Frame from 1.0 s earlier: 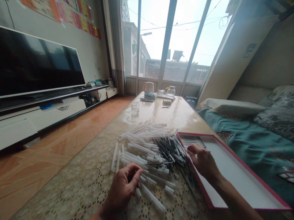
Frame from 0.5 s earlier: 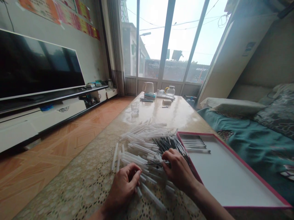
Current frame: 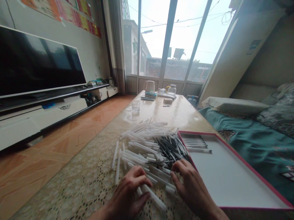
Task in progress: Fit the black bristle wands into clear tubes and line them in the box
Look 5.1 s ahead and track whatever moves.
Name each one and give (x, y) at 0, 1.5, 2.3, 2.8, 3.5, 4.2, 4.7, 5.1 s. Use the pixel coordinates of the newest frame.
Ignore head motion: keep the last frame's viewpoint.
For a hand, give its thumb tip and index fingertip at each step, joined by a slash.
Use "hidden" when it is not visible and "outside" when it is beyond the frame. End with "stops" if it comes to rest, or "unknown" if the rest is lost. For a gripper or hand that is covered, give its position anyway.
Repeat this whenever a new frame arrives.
clear plastic tube: (154, 197) hidden (143, 165) (155, 174) (153, 170) (141, 170) stops
thin black wand: hidden (177, 156) (173, 163) (165, 174) hidden hidden hidden hidden
small black end plug: hidden hidden hidden hidden hidden hidden (167, 170) (161, 175)
left hand: (146, 191)/(152, 189) (136, 177)/(142, 174) (133, 166)/(135, 167) (141, 176)/(145, 177) (157, 186)/(157, 184) (142, 168)/(145, 170) stops
right hand: (175, 172)/(174, 176) (186, 165)/(185, 165) (191, 166)/(191, 174) (176, 175)/(172, 176) (170, 176)/(170, 176) (174, 161)/(168, 157) (169, 172)/(167, 174) (163, 179)/(160, 178)

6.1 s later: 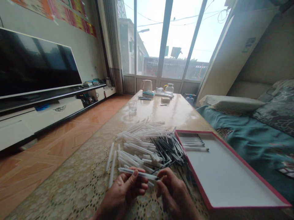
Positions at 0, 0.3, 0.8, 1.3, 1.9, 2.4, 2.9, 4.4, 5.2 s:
clear plastic tube: (138, 174) (139, 174) (139, 174) (139, 175) (139, 174) (147, 174) (166, 162) (155, 180) (156, 185)
short clear cap: hidden hidden hidden hidden hidden hidden hidden (140, 175) (145, 182)
left hand: (140, 171)/(143, 173) (141, 172)/(144, 173) (142, 172)/(144, 173) (142, 173)/(144, 174) (141, 173)/(144, 174) (139, 171)/(139, 169) (143, 190)/(146, 179) (141, 171)/(140, 177) (146, 180)/(144, 184)
right hand: (158, 180)/(157, 185) (159, 180)/(157, 188) (158, 181)/(158, 187) (160, 180)/(160, 193) (159, 181)/(160, 190) (167, 175)/(167, 183) (171, 172)/(167, 170) (167, 190)/(162, 189) (162, 186)/(161, 192)

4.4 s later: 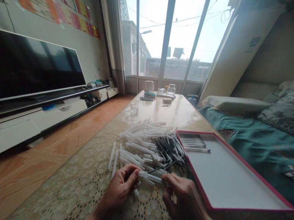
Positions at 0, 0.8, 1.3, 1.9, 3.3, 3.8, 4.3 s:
clear plastic tube: (155, 178) (156, 183) (160, 188) (197, 150) stops
short clear cap: (141, 174) (146, 180) (150, 184) (189, 148) hidden hidden hidden
clear plastic tube: hidden hidden hidden hidden (166, 169) (143, 174) (134, 172)
left hand: (142, 170)/(141, 176) (147, 178)/(144, 182) (147, 183)/(147, 186) (137, 165)/(138, 162) (149, 184)/(149, 192) (141, 171)/(145, 173) (133, 163)/(133, 170)
right hand: (167, 189)/(162, 188) (162, 185)/(162, 191) (160, 188)/(164, 200) (211, 154)/(206, 155) (178, 175)/(181, 181) (161, 168)/(160, 175) (168, 161)/(165, 167)

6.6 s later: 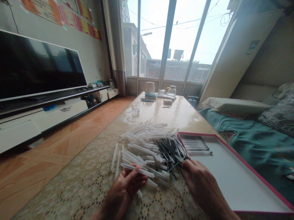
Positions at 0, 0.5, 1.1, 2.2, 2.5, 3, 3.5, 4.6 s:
clear plastic tube: (138, 170) (140, 173) (140, 173) (141, 173) (141, 174) (142, 174) (142, 176) (163, 161)
left hand: (140, 170)/(138, 168) (144, 173)/(141, 172) (144, 173)/(142, 172) (145, 174)/(144, 174) (145, 174)/(144, 175) (145, 174)/(145, 175) (145, 175)/(145, 176) (143, 178)/(147, 178)
right hand: (185, 171)/(182, 175) (159, 180)/(160, 182) (158, 179)/(160, 182) (161, 180)/(159, 183) (161, 181)/(160, 188) (162, 180)/(161, 188) (161, 181)/(161, 192) (169, 174)/(167, 179)

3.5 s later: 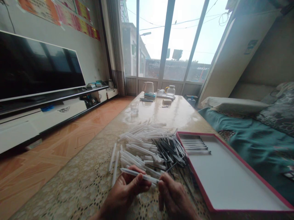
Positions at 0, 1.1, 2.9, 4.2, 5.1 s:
clear plastic tube: (140, 176) (161, 161) (170, 156) (161, 166) (157, 178)
short clear cap: hidden hidden hidden (141, 164) (144, 173)
right hand: (159, 181)/(159, 192) (168, 174)/(166, 179) (174, 167)/(174, 173) (172, 175)/(170, 176) (166, 181)/(165, 184)

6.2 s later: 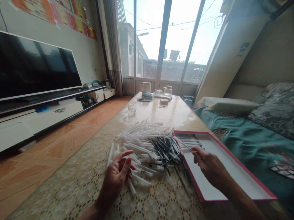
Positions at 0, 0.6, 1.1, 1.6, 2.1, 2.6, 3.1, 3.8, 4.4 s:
clear plastic tube: (185, 145) (193, 153) stops
short clear cap: (177, 139) (185, 153) hidden hidden hidden hidden hidden hidden hidden
clear plastic tube: hidden hidden hidden (145, 172) (139, 169) (133, 165) (127, 161) (141, 171) (132, 164)
thin black wand: hidden hidden hidden hidden hidden hidden (151, 165) (162, 179) hidden
left hand: (133, 158)/(133, 152) (129, 156)/(129, 154) (130, 158)/(129, 157) (136, 163)/(135, 166) (142, 167)/(144, 168) (132, 160)/(134, 165) (131, 160)/(130, 162) (143, 171)/(143, 171) (133, 165)/(132, 163)
right hand: (193, 154)/(189, 154) (198, 153)/(197, 154) (165, 170)/(163, 173) (158, 179)/(158, 182) (165, 169)/(163, 172) (174, 162)/(169, 164) (163, 172)/(157, 169) (170, 170)/(162, 167) (178, 177)/(172, 176)

